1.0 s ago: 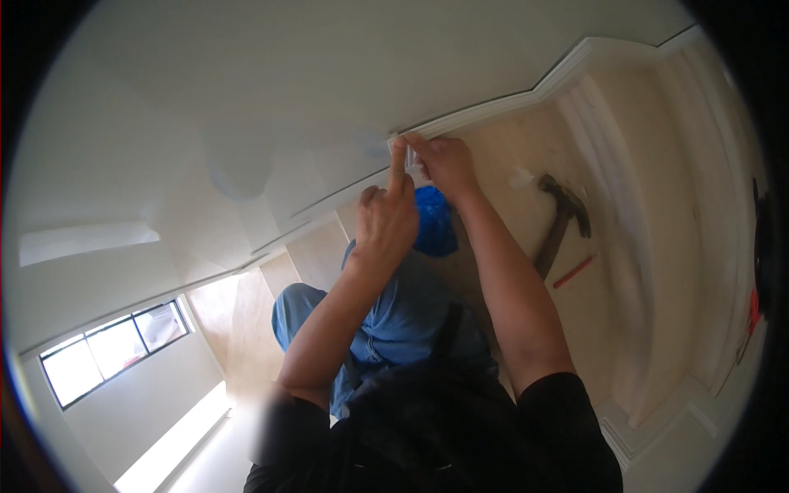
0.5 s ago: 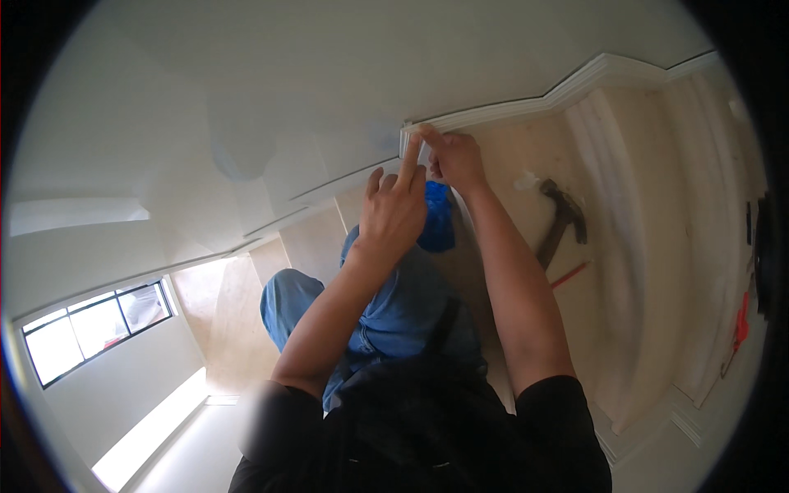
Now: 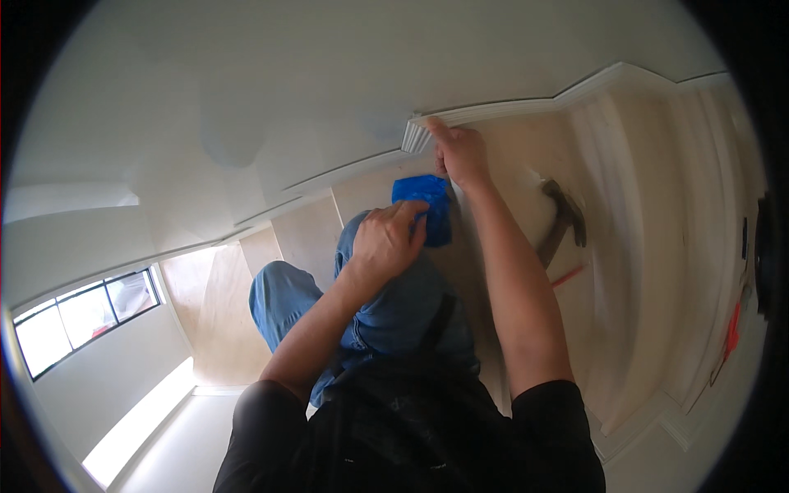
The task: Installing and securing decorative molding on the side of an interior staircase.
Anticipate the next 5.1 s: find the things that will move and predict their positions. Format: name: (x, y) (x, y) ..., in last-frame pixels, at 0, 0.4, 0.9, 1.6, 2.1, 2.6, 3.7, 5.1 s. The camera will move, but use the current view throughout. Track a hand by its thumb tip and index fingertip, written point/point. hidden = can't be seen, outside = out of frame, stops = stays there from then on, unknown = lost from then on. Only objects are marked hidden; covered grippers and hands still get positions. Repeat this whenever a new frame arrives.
left hand: (418, 219)/(420, 208) (415, 131)/(406, 137) (404, 127)/(407, 136) (405, 125)/(411, 134) (406, 130)/(400, 140) (405, 125)/(406, 140) (391, 199)/(385, 200) (389, 197)/(385, 200)
right hand: (426, 119)/(440, 157) (428, 119)/(438, 153) (426, 120)/(436, 152) (426, 119)/(435, 153) (423, 121)/(436, 153) (423, 118)/(433, 153) (414, 118)/(428, 151) (414, 119)/(419, 141)

